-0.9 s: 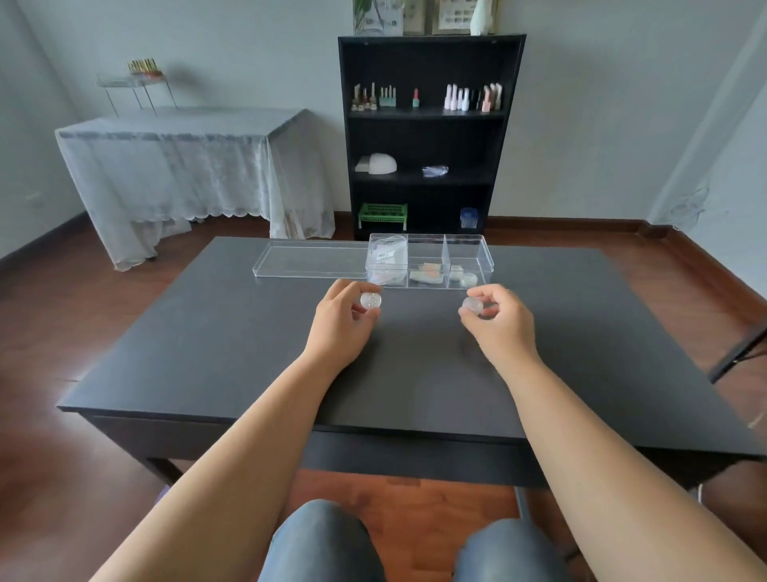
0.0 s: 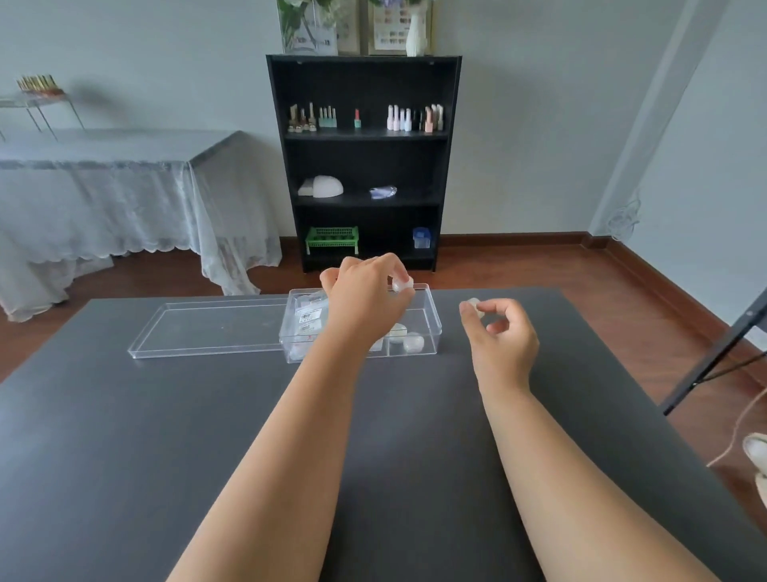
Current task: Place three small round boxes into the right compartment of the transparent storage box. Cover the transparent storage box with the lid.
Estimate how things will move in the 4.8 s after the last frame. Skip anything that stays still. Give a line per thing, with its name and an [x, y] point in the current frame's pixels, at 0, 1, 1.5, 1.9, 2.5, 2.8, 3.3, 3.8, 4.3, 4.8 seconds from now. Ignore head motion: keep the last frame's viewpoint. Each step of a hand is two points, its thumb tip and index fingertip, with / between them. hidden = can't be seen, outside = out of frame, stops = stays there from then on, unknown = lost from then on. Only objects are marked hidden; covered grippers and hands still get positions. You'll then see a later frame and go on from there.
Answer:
small round clear box: [401, 283] [401, 318] stops
small round clear box: [476, 307] [416, 306] [418, 328] stops
transparent rectangular lid: [213, 328] [213, 328] [213, 328] [213, 328] [213, 328] [213, 328] [216, 330] [179, 375] [241, 450] [367, 359]
left hand: [408, 281]/[403, 281] [381, 313]/[376, 299] [380, 313]/[371, 295] [328, 292]/[323, 272] [296, 312]/[294, 290] [251, 306]/[250, 291] [142, 368]/[149, 359] [110, 433]/[118, 430] [99, 506]/[100, 500] [282, 361]/[263, 330]
right hand: [468, 304]/[478, 311] [415, 304]/[414, 306] [434, 305]/[413, 306] [436, 291]/[416, 310] [424, 290]/[412, 330] [428, 288]/[411, 316] [411, 310]/[407, 318] [373, 369]/[372, 378] [340, 437]/[338, 382] [463, 353]/[467, 341]

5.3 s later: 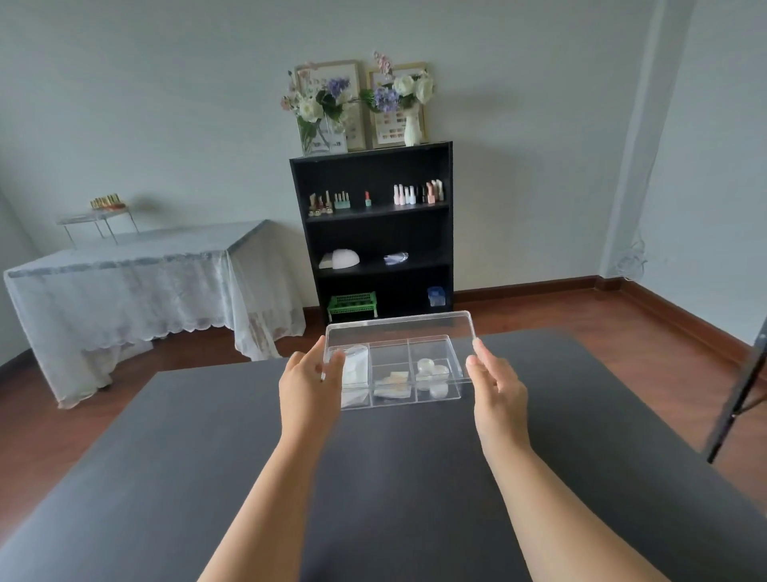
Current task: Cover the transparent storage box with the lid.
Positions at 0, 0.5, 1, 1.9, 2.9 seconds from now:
transparent rectangular lid: [400, 348] [393, 351] [387, 356] [389, 360] [381, 356]
left hand: [336, 349]/[328, 328] [326, 347]/[321, 379] [330, 361]/[325, 351] [333, 368]/[343, 365] [351, 382]/[332, 346]
right hand: [471, 356]/[469, 340] [444, 345]/[444, 333] [427, 361]/[425, 339] [434, 358]/[436, 332] [452, 366]/[436, 354]

